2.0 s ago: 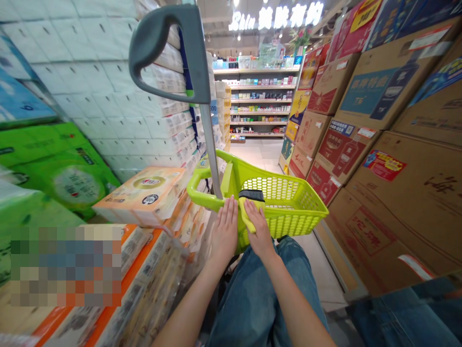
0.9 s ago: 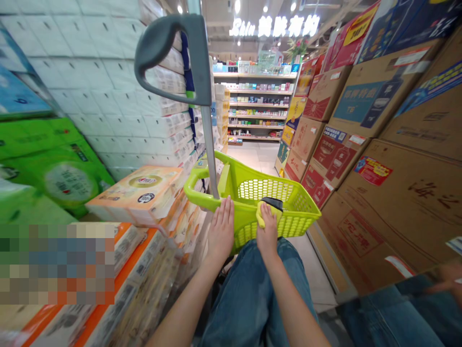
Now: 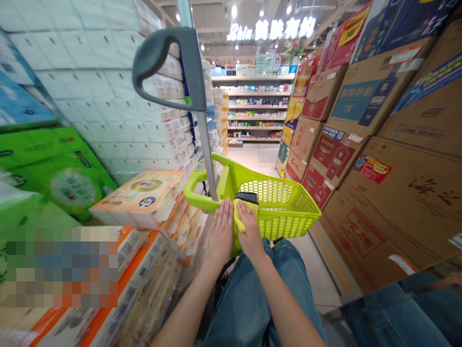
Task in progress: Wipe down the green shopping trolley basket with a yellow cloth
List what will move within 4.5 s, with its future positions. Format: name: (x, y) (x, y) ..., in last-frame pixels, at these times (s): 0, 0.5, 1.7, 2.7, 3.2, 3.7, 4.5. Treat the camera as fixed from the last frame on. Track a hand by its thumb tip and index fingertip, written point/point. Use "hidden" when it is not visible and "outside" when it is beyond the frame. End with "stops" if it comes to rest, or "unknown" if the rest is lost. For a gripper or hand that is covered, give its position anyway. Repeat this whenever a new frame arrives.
yellow cloth with dark grey backing: (245, 205) (274, 210) (248, 204) (275, 210) (258, 207) (242, 205) (242, 205)
right hand: (245, 226)/(240, 203) (268, 227)/(265, 207) (247, 223)/(242, 203) (267, 221)/(265, 206) (256, 221)/(252, 205) (236, 217)/(232, 199) (238, 221)/(233, 201)

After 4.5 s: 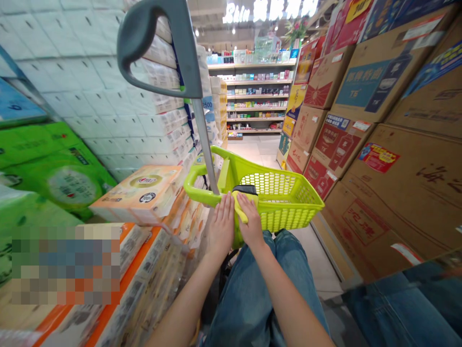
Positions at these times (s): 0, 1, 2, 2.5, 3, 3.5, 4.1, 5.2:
yellow cloth with dark grey backing: (244, 199) (274, 204) (245, 199) (277, 204) (261, 201) (244, 198) (266, 203) (260, 201)
right hand: (240, 215)/(235, 195) (269, 221)/(266, 200) (243, 211)/(238, 193) (269, 215)/(266, 198) (259, 216)/(254, 198) (239, 213)/(233, 194) (257, 216)/(256, 196) (258, 217)/(254, 199)

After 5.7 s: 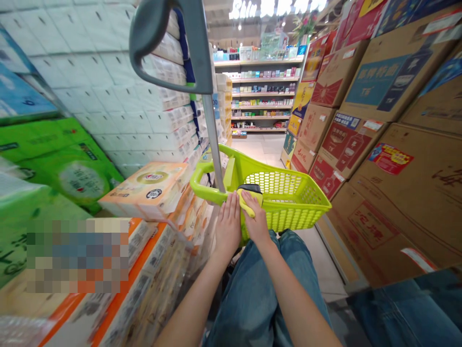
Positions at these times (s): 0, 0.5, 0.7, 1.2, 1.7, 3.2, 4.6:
yellow cloth with dark grey backing: (249, 197) (280, 203) (249, 196) (282, 203) (275, 202) (283, 203) (275, 202)
right hand: (242, 208)/(239, 192) (267, 212)/(268, 196) (243, 211)/(240, 194) (270, 213)/(271, 197) (270, 217)/(268, 199) (275, 216)/(274, 200) (270, 223)/(268, 201)

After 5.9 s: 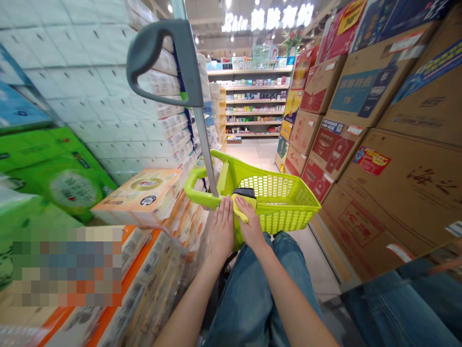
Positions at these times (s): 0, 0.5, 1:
yellow cloth with dark grey backing: (243, 200) (275, 205) (244, 197)
right hand: (239, 216)/(233, 199) (270, 219)/(268, 204) (241, 218)/(232, 196)

